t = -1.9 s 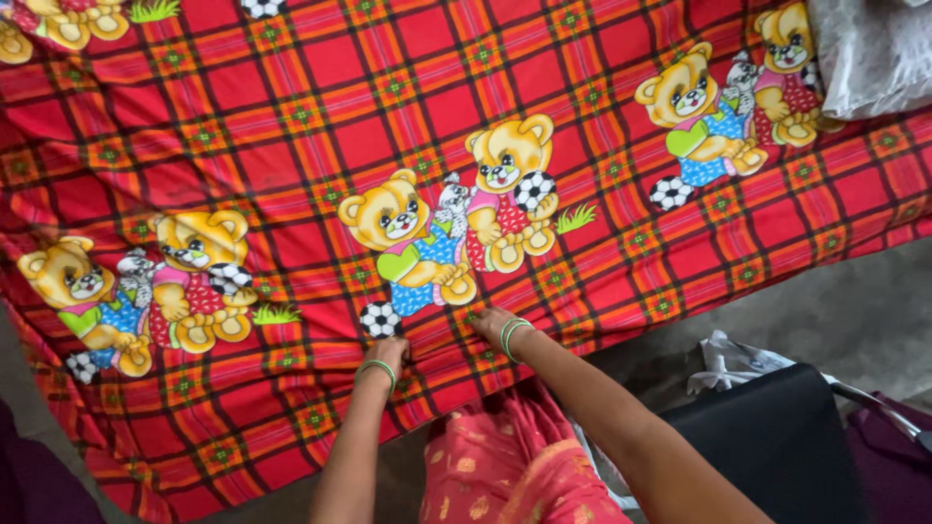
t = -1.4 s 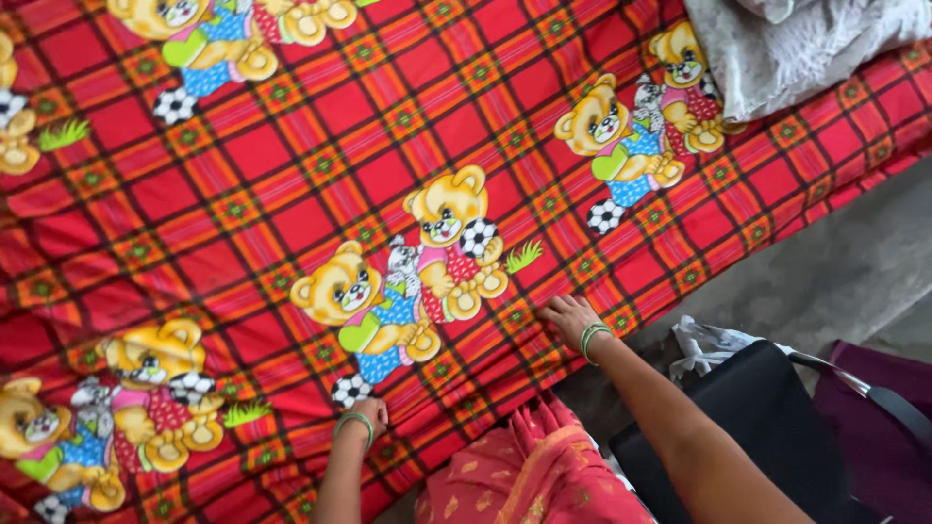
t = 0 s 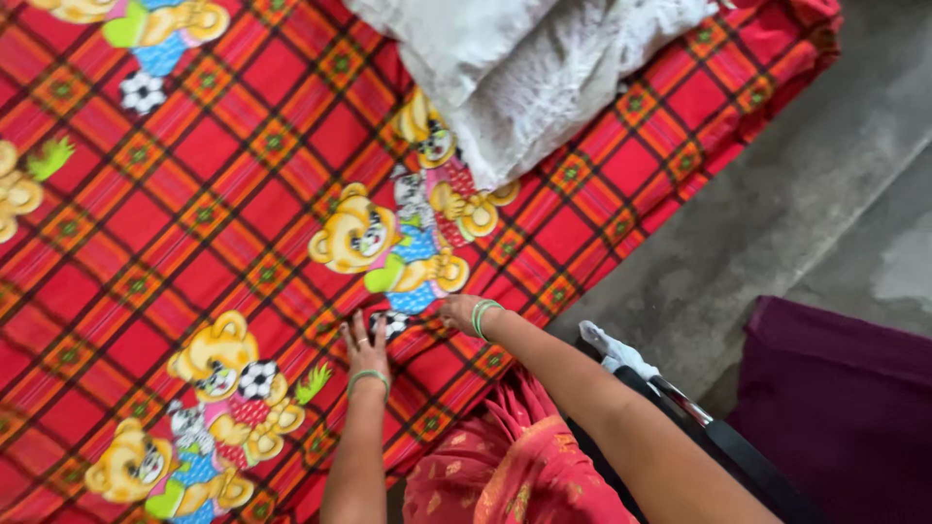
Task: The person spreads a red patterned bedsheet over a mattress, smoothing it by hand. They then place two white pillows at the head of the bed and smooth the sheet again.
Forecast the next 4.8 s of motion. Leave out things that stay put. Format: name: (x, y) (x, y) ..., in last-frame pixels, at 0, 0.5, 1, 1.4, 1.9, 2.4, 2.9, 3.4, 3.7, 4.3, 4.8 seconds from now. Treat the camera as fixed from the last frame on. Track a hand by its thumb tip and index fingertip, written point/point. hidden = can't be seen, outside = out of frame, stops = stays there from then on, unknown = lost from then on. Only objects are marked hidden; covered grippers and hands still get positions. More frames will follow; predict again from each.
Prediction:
red plaid teddy-bear bedsheet: (277, 218) (306, 157) (312, 131) (320, 100) (557, 186) (675, 110) (662, 79) (666, 60) (660, 81) (712, 17) (702, 40)
left hand: (378, 365)/(380, 317) (377, 349)/(380, 311) (411, 330)/(402, 324) (607, 167)/(611, 144) (636, 157)/(631, 118) (629, 160)/(627, 124) (722, 56)/(731, 15) outside outside outside outside
right hand: (450, 322)/(448, 320) (601, 196)/(600, 190) (618, 149)/(647, 111) (620, 149)/(646, 115) (695, 103)/(687, 74) outside outside/(788, 2) outside/(786, 17) outside/(785, 25) outside outside

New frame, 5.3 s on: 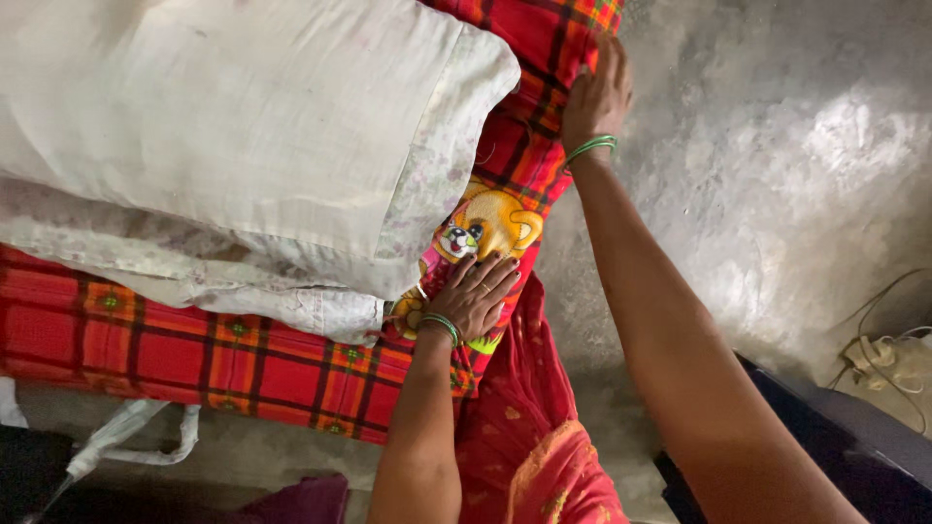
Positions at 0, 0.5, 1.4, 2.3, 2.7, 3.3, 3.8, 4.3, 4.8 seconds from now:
red plaid teddy-bear bedsheet: (277, 364) outside outside outside outside outside outside outside outside
left hand: (501, 306)/(515, 273) (504, 308)/(515, 272) outside outside outside outside outside outside outside
right hand: (586, 76)/(596, 41) (519, 45)/(505, 8) outside outside outside outside outside outside outside

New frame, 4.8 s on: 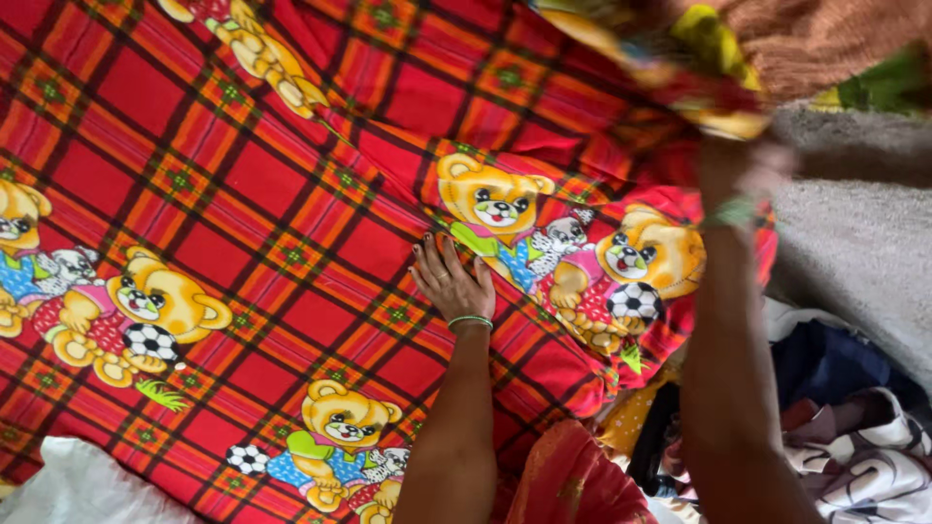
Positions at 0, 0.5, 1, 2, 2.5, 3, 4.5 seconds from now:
red plaid teddy-bear bedsheet: (335, 247) (326, 250) (256, 233) (197, 193) (197, 196) (233, 219) (244, 197)
left hand: (478, 255)/(444, 236) (480, 254)/(447, 235) (368, 206)/(339, 191) (347, 200)/(316, 190) stops
right hand: (628, 153)/(672, 106) (718, 198)/(753, 173) (641, 81)/(640, 65) outside (270, 22)/(247, 8) outside outside

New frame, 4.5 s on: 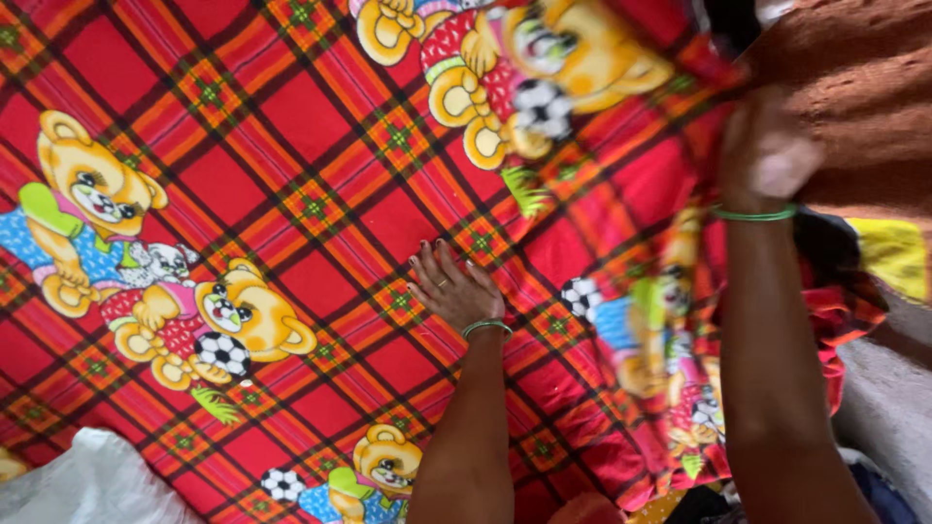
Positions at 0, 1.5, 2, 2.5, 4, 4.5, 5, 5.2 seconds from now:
red plaid teddy-bear bedsheet: (364, 233) (559, 329) (652, 404) (741, 463) (482, 456) (386, 452) (316, 511) outside
left hand: (467, 257)/(438, 238) (464, 258)/(432, 240) (682, 421)/(694, 387) (654, 428)/(677, 402) (616, 419)/(632, 390) (539, 436)/(539, 395) (522, 480)/(524, 437) (499, 510)/(500, 470)
right hand: (734, 117)/(754, 109) (840, 374)/(856, 362) (820, 424)/(815, 411) outside/(927, 492) (766, 340)/(787, 318) (663, 319)/(679, 289) (587, 418)/(588, 390) (569, 445)/(574, 415)

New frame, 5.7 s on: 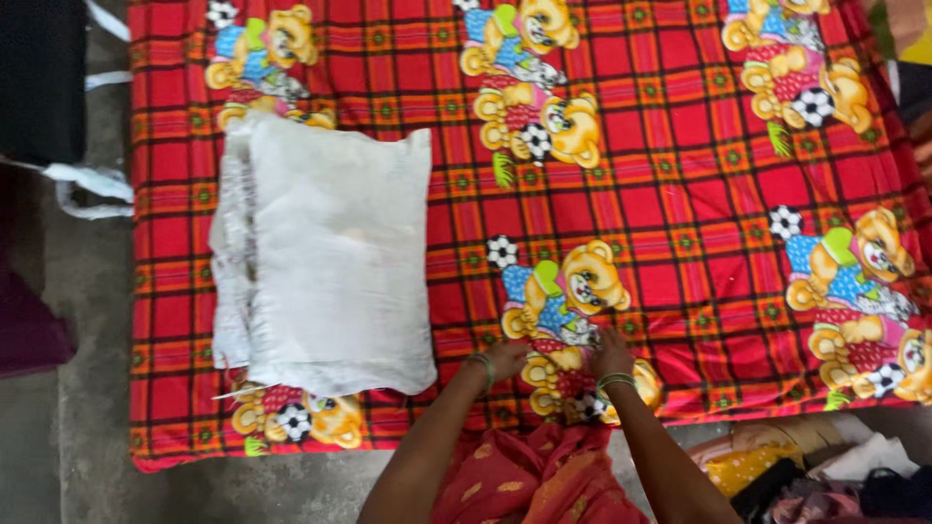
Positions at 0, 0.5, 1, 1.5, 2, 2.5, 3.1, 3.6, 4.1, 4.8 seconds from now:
smooth white pillow: (341, 258) (341, 258) (354, 256) (431, 249) (525, 257) (517, 264) (516, 267) (517, 264) (514, 261) (668, 291)
left hand: (526, 361)/(530, 348) (308, 282)/(272, 267) (309, 249)/(284, 237) (416, 251)/(411, 224) (453, 293)/(454, 280) (459, 212)/(440, 189) (455, 156)/(446, 156) (450, 205)/(437, 193) (473, 271)/(460, 262) (627, 327)/(648, 288)
right hand: (592, 351)/(597, 321) (455, 333)/(444, 321) (471, 326)/(462, 312) (508, 247)/(502, 240) (583, 258)/(589, 243) (535, 214)/(544, 190) (549, 137)/(554, 135) (568, 174)/(583, 161) (589, 273)/(590, 293) (667, 371)/(661, 375)

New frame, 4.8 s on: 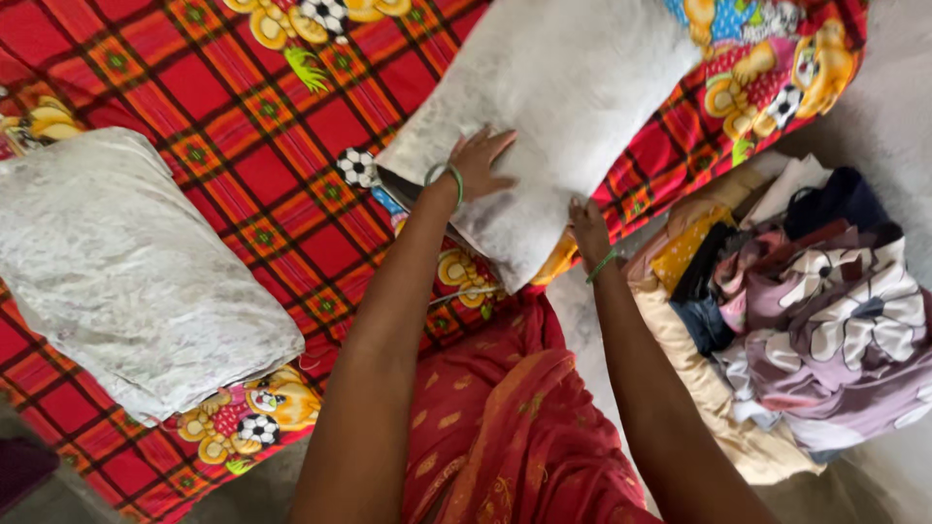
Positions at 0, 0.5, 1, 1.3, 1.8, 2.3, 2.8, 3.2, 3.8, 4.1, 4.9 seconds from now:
smooth white pillow: (546, 116) (534, 139) (541, 133) (531, 134) (529, 125) (525, 117) (519, 125) (512, 125) (519, 126) stops
wrinkled white floral pillow: (124, 277) (124, 277) (124, 277) (124, 277) (124, 277) (124, 277) (124, 277) (124, 277) (124, 277) (124, 277) (170, 287)
left hand: (507, 185)/(511, 129) (466, 237)/(448, 231) (445, 236)/(442, 227) (442, 235)/(442, 227) (435, 210)/(442, 211) (412, 167)/(411, 170) (408, 198)/(412, 200) (400, 186)/(403, 181) (406, 221)/(405, 221) (338, 259)/(343, 259) (107, 329)/(73, 338)
right hand: (575, 202)/(572, 208) (535, 303)/(534, 296) (479, 253)/(471, 232) (474, 244)/(475, 240) (446, 235)/(444, 225) (438, 211)/(425, 191) (475, 265)/(452, 263) (514, 296)/(508, 292) (510, 306)/(498, 297) (478, 309)/(472, 307) (265, 265)/(254, 259)

